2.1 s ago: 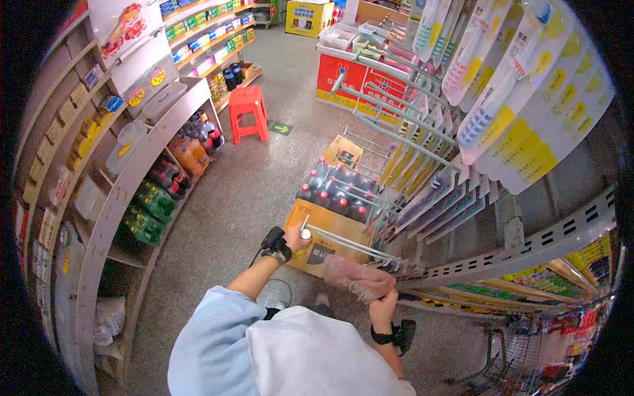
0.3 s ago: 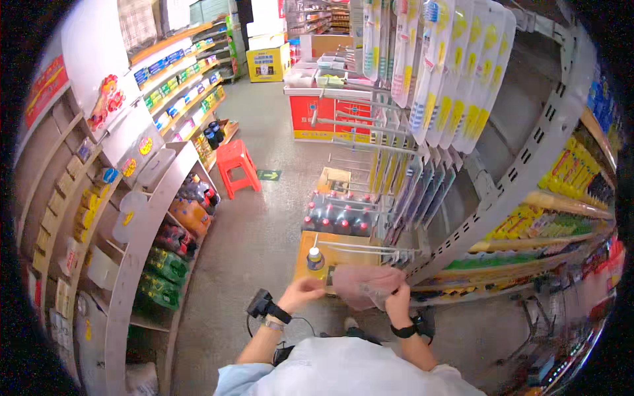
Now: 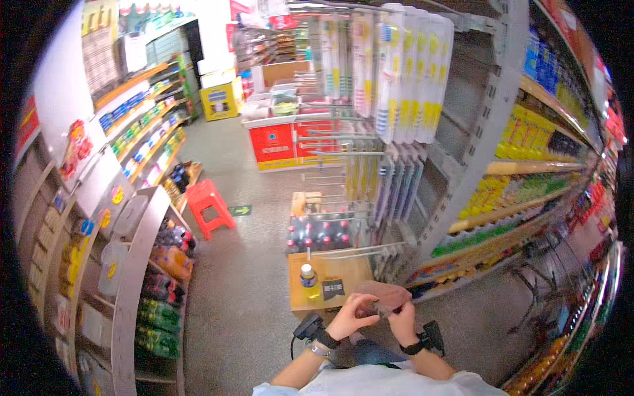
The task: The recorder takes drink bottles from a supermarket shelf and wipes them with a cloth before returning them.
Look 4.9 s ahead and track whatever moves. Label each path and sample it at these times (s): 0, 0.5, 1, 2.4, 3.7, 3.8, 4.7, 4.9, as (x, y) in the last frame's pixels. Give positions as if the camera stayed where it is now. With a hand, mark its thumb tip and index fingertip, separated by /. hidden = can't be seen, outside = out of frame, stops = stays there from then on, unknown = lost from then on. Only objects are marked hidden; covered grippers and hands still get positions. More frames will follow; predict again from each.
pink cloth: (382, 297) (434, 311) (515, 339) (548, 312) (574, 257) (576, 252) (575, 220) (575, 214)
left hand: (376, 317)/(375, 297) (430, 330)/(434, 323) (507, 351)/(511, 345) (547, 257)/(546, 257) (565, 224)/(565, 225) (567, 220)/(567, 221) (564, 196)/(563, 195) (566, 191)/(565, 187)
right hand: (387, 307)/(392, 296) (437, 324)/(435, 317) (508, 336)/(507, 331) (550, 314)/(551, 313) (576, 254)/(574, 250) (576, 247)/(575, 243) (573, 212)/(571, 208) (573, 207)/(570, 202)

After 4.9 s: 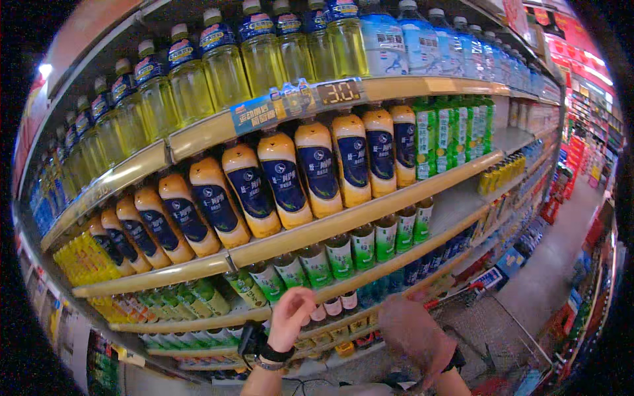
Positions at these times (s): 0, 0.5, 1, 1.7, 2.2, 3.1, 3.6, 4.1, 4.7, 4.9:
pink cloth: (414, 335) (435, 317) (449, 313) (456, 311) (439, 317) (377, 334) (344, 340) (375, 334) (389, 315) (377, 324)
yellow drink bottle with blue label: (347, 40) (347, 40) (347, 40) (333, 27) (274, 140) (296, 342) (314, 334) (334, 317) (368, 321) (355, 328)
left hand: (312, 304)/(312, 295) (333, 218)/(328, 200) (342, 39)/(318, 30) (349, 42)/(319, 24) (269, 158)/(256, 135) (314, 358)/(300, 348) (339, 339)/(325, 328) (342, 335)/(323, 323) (374, 339)/(353, 325) (376, 345)/(343, 332)
right hand: (403, 320)/(399, 304) (424, 304)/(417, 291) (443, 300)/(436, 288) (452, 297)/(445, 284) (433, 297)/(425, 283) unknown

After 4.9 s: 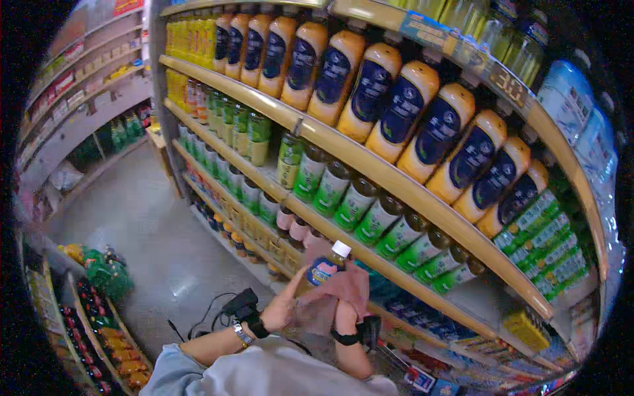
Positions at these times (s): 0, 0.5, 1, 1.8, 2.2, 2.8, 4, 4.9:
pink cloth: (335, 295) (294, 268) (170, 224) (135, 175) (141, 143) (151, 139) (124, 147) (134, 121)
yellow drink bottle with blue label: (319, 276) (265, 245) (167, 205) (140, 188) (151, 168) (149, 151) (120, 137) (125, 110)
left hand: (312, 306)/(309, 267) (256, 274)/(252, 234) (161, 220)/(162, 200) (132, 205)/(130, 196) (149, 182)/(148, 172) (142, 162)/(150, 156) (112, 145)/(117, 146) (126, 104)/(127, 103)
right hand: (339, 280)/(348, 267) (301, 256)/(305, 250) (164, 209)/(172, 201) (133, 169)/(132, 167) (144, 135)/(140, 141) (161, 126)/(160, 127) (119, 148)/(120, 146) (127, 123)/(128, 122)

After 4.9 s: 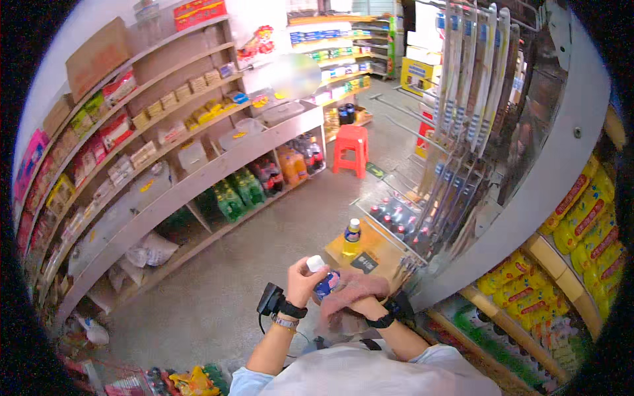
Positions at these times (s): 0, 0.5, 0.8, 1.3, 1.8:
pink cloth: (352, 297) (362, 280) (357, 270) (374, 282) (392, 313)
yellow drink bottle with blue label: (331, 288) (322, 245) (315, 232) (331, 231) (367, 260)
left hand: (327, 269)/(322, 262) (307, 216)/(302, 214) (301, 204)/(296, 203) (340, 224)/(334, 217) (371, 259)/(372, 252)
right hand: (334, 300)/(330, 292) (348, 273)/(348, 264) (343, 260)/(345, 251) (374, 279)/(382, 272) (405, 315)/(412, 312)

